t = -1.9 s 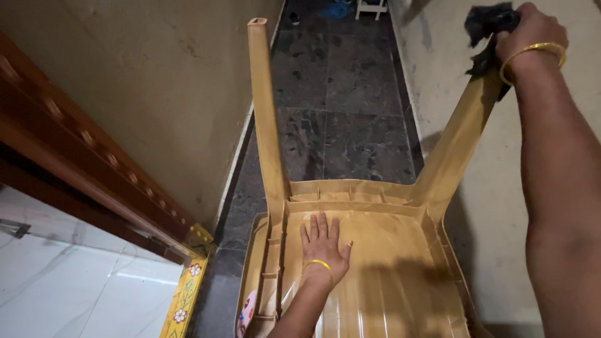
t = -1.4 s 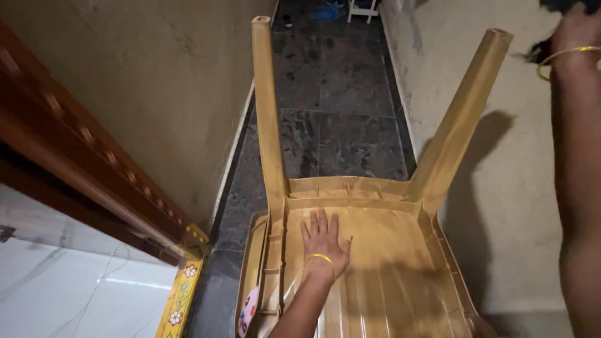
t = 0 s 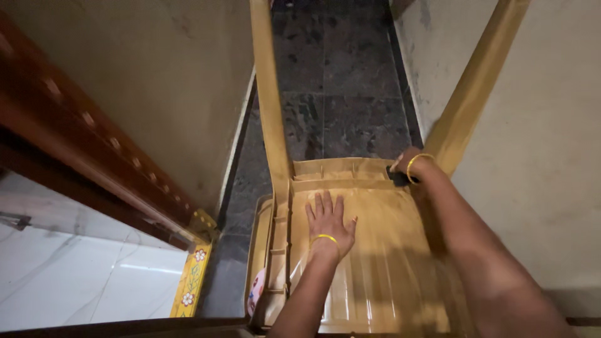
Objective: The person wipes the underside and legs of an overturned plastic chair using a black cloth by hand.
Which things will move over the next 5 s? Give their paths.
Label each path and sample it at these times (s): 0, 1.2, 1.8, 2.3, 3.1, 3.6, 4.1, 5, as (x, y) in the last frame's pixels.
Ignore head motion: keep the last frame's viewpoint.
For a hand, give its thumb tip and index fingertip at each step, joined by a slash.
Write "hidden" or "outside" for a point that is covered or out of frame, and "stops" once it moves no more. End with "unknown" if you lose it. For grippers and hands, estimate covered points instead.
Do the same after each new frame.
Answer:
black cloth: (398, 177) (362, 175) (388, 180) (374, 184) (344, 177) (342, 175) (346, 164) (312, 174)
right hand: (390, 167)/(394, 163) (367, 164)/(368, 161) (442, 153)/(446, 148) (399, 175)/(405, 176) (347, 165)/(350, 162) (344, 175)/(348, 172) (308, 177)/(312, 173) (313, 194)/(299, 179)

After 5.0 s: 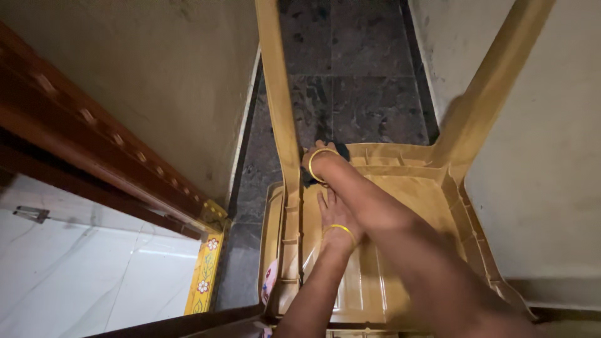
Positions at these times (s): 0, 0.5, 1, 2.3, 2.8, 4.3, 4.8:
black cloth: (324, 160) (312, 153) (297, 96) (380, 182) (391, 195) (436, 198) (364, 178)
tan plastic chair: (376, 223) (372, 223) (372, 220) (374, 222) (371, 223) (372, 223) (385, 212)
left hand: (371, 207)/(349, 176) (367, 209)/(350, 180) (367, 208)/(349, 180) (362, 204)/(347, 179) (362, 206)/(348, 182) (427, 205)/(426, 181) (360, 188)/(351, 168)
right hand: (325, 180)/(310, 165) (323, 147)/(313, 139) (300, 78)/(303, 63) (431, 160)/(426, 148) (379, 202)/(387, 179) (452, 178)/(461, 167) (453, 182)/(462, 170)

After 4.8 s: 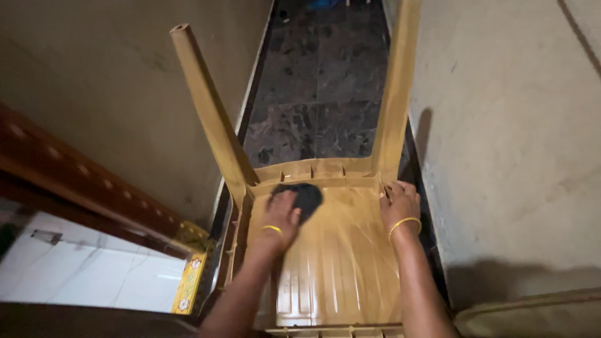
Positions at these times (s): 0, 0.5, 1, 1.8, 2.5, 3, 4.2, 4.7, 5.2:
black cloth: (302, 199) (264, 241) (307, 301) (301, 223) (368, 223) (278, 200) (380, 250) (362, 207) (379, 287)
tan plastic chair: (324, 229) (323, 238) (320, 239) (324, 242) (319, 241) (326, 238) (321, 237) stops
left hand: (298, 209)/(292, 191) (253, 260)/(257, 244) (321, 315)/(318, 314) (285, 225)/(274, 209) (364, 257)/(369, 234) (286, 220)/(272, 205) (284, 229)/(271, 211) stops
right hand: (382, 195)/(389, 184) (382, 200)/(386, 191) (382, 203)/(387, 191) (385, 192)/(392, 178) (386, 186)/(390, 178) (382, 188)/(384, 179) (399, 222)/(389, 224) (370, 210)/(363, 203) (387, 307)/(394, 300)

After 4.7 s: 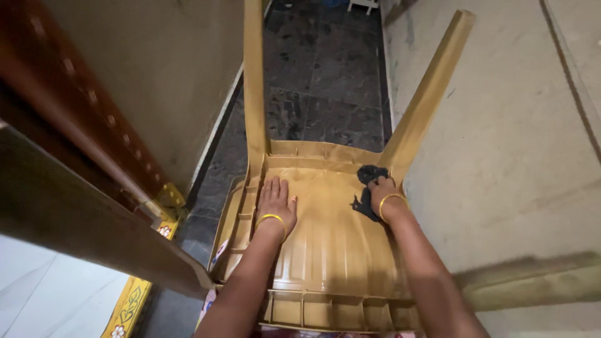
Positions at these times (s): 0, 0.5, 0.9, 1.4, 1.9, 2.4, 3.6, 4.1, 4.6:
black cloth: (369, 191) (384, 264) (297, 262) (359, 212) (294, 168) (276, 170) (398, 287) (377, 283) (371, 199)
left hand: (294, 198)/(282, 180) (297, 196)/(284, 176) (289, 179)/(287, 171) (262, 171)/(265, 159) (251, 168)/(255, 160) (259, 168)/(264, 162) (272, 173)/(272, 173) (291, 188)/(281, 176) (302, 193)/(292, 174)
right hand: (377, 195)/(370, 187) (390, 281)/(395, 276) (292, 267)/(306, 263) (378, 193)/(382, 183) (285, 197)/(289, 174) (279, 201)/(274, 182) (385, 260)/(379, 262) (382, 265)/(380, 263) (400, 228)/(399, 216)

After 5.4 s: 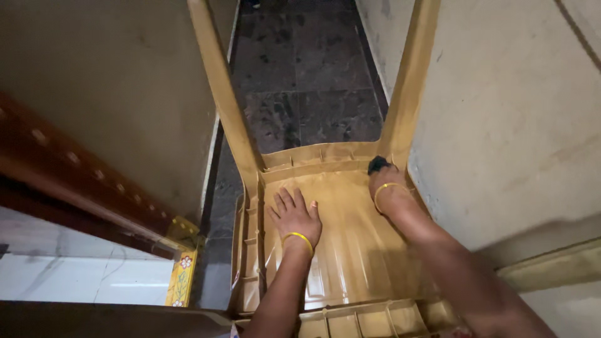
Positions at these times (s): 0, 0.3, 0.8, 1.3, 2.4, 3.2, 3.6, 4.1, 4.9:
black cloth: (378, 166) (405, 262) (387, 205) (369, 192) (397, 170) (412, 200) (414, 201) (432, 238) (373, 162)
right hand: (379, 184)/(381, 179) (406, 259)/(408, 255) (426, 168)/(420, 148) (380, 184)/(373, 179) (416, 192)/(411, 187) (426, 207)/(416, 192) (424, 213)/(411, 201) (438, 248)/(434, 244) (398, 168)/(397, 153)

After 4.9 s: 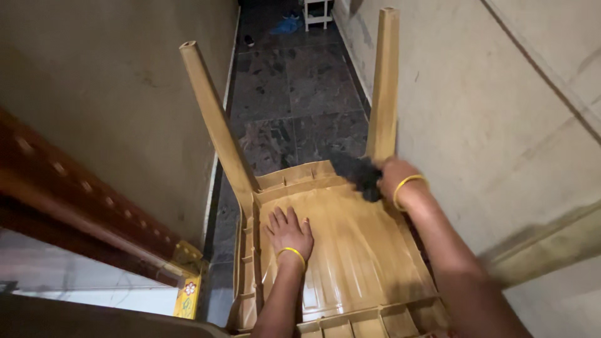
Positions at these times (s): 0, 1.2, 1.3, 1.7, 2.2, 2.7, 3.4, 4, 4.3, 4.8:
black cloth: (360, 176) (329, 181) (328, 183) (271, 194) (272, 265) (252, 239) (241, 212) (275, 204) (296, 207) (337, 201)
left hand: (305, 220)/(287, 207) (352, 197)/(347, 185) (354, 195)/(346, 185) (273, 213)/(273, 202) (281, 286)/(282, 270) (243, 227)/(241, 226) (243, 206)/(236, 208) (261, 201)/(261, 194) (306, 215)/(295, 207) (324, 219)/(323, 214)
right hand: (383, 179)/(381, 166) (373, 183)/(378, 169) (373, 184)/(378, 170) (373, 185)/(375, 174) (373, 185)/(372, 176) (377, 183)/(374, 177) (371, 189)/(372, 180) (360, 178)/(362, 165) (352, 180)/(351, 170) (352, 182)/(350, 179)

